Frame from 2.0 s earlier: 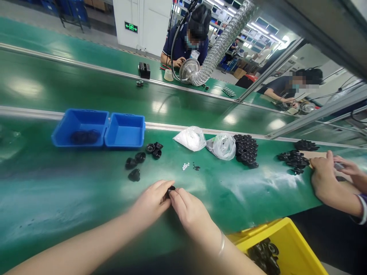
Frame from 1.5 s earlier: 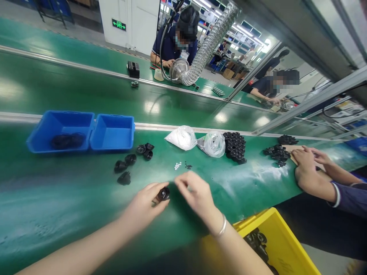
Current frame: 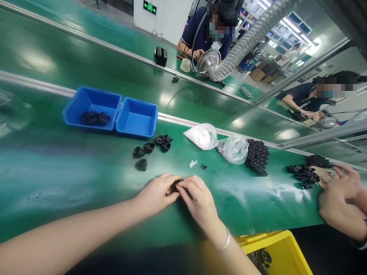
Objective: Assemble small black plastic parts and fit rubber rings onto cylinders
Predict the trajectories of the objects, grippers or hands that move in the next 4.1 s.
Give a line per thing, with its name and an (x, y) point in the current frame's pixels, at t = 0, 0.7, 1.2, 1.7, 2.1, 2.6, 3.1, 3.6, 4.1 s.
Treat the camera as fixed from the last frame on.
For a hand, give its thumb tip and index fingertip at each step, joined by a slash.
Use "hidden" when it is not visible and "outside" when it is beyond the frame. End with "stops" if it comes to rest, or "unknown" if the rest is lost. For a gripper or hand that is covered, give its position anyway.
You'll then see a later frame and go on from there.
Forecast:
black plastic housing: (175, 186) (173, 183) (184, 191) (246, 200) (333, 195) stops
black plastic housing: (141, 165) (141, 165) (141, 165) (141, 165) (141, 165) (184, 191) (181, 182) (178, 189) (171, 186)
right hand: (182, 188)/(177, 187) (180, 198)/(172, 184) (186, 200)/(184, 182) (230, 199)/(232, 192) (270, 201)/(278, 197) (209, 178)/(206, 179) (198, 168)/(195, 170) (194, 171)/(192, 172) (193, 177)/(189, 177)

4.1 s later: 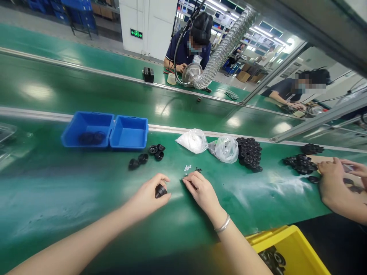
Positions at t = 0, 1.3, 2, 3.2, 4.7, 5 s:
black plastic housing: (161, 191) (160, 192) (169, 191) (170, 194) (168, 189) (168, 190)
left hand: (171, 194)/(169, 184) (173, 191)/(167, 195) (171, 181)/(176, 184) (171, 205)/(179, 190) (178, 196)/(181, 187) (178, 196)/(179, 187)
right hand: (186, 180)/(183, 182) (190, 189)/(190, 193) (192, 191)/(191, 195) (176, 203)/(169, 197) (204, 179)/(200, 179) (208, 178)/(204, 179)

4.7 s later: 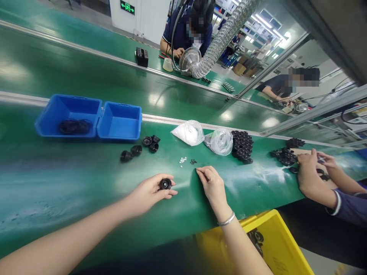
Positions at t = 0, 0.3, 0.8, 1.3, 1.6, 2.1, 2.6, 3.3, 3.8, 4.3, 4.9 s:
black plastic housing: (165, 184) (165, 184) (165, 184) (164, 184) (165, 185) (165, 184) (168, 189) (232, 186) (276, 156) stops
black plastic housing: (126, 157) (126, 157) (126, 157) (126, 157) (126, 157) (126, 157) (126, 157) hidden hidden (165, 191) (164, 184)
left hand: (174, 190)/(177, 180) (174, 189)/(175, 180) (173, 189)/(174, 180) (170, 193)/(175, 183) (170, 193)/(174, 182) (167, 192)/(172, 179) (169, 188)/(177, 185) (150, 173)/(147, 166) (136, 170)/(137, 165) (171, 196)/(173, 189) (166, 176)/(171, 181)
right hand: (200, 171)/(196, 171) (203, 170)/(200, 171) (196, 172)/(195, 176) (169, 185)/(165, 185) (170, 188)/(165, 186) (171, 196)/(162, 183) (172, 198)/(168, 179) (231, 185)/(233, 183) (238, 177)/(238, 173) (186, 168)/(185, 169) (186, 169)/(186, 172)

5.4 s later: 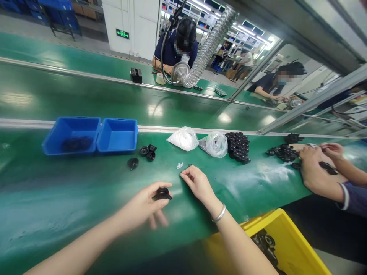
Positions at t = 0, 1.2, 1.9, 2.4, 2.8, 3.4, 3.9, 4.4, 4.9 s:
black plastic housing: (162, 193) (164, 196) (165, 196) (164, 196) (165, 196) (167, 195) (166, 193) (219, 171) (269, 151)
black plastic housing: (133, 163) (133, 163) (133, 163) (133, 163) (133, 163) (133, 163) (133, 163) (133, 163) (138, 169)
left hand: (171, 200)/(171, 188) (161, 204)/(170, 190) (169, 201)/(172, 189) (171, 202)/(172, 190) (169, 201)/(172, 190) (166, 201)/(170, 189) (167, 197)/(171, 187) (169, 200)/(174, 190) (146, 174)/(145, 162)
right hand: (182, 174)/(182, 177) (166, 201)/(160, 198) (197, 169)/(196, 168) (196, 168)/(196, 171) (172, 190)/(170, 192) (171, 201)/(161, 192) (174, 201)/(167, 187) (164, 212)/(162, 196) (251, 180)/(261, 176)

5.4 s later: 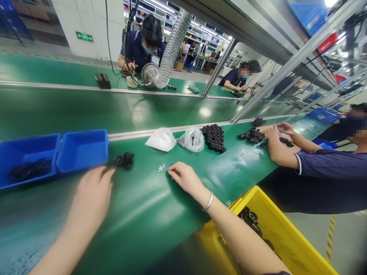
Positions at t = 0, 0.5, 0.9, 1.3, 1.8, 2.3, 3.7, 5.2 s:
black plastic housing: (122, 187) (130, 193) (135, 205) (137, 203) (143, 201) (144, 202) (145, 201) hidden
left hand: (111, 183)/(114, 171) (139, 195)/(138, 188) (137, 190)/(146, 195) (139, 192)/(144, 191) (142, 209)/(149, 192) (141, 209)/(151, 193) (146, 208)/(152, 196) (146, 206)/(153, 191)
right hand: (172, 172)/(171, 173) (167, 167)/(166, 170) (164, 167)/(163, 169) (162, 168)/(163, 172) (146, 205)/(140, 204) (146, 210)/(140, 206) (145, 201)/(141, 202) (146, 218)/(138, 203)

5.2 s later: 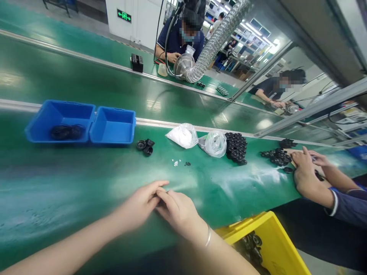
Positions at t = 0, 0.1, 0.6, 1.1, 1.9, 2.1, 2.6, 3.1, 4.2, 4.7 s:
black plastic housing: hidden (162, 196) (265, 155) stops
black plastic housing: (148, 151) (148, 151) (147, 153) (155, 171) (153, 180) (152, 188) (155, 187) (160, 189) stops
left hand: (162, 197)/(170, 185) (164, 197)/(171, 180) (149, 166)/(155, 154) (156, 176)/(157, 168) (161, 184)/(157, 181) (167, 193)/(168, 184) (163, 196)/(165, 186) (156, 196)/(166, 183) (166, 196)/(169, 186) (162, 196)/(168, 186)
right hand: (160, 208)/(156, 192) (168, 205)/(166, 190) (223, 175)/(224, 170) (182, 160)/(182, 166) (182, 160)/(181, 164) (180, 167)/(179, 171) (165, 189)/(163, 191) (163, 197)/(156, 191) (176, 178)/(174, 181) (165, 193)/(159, 190)

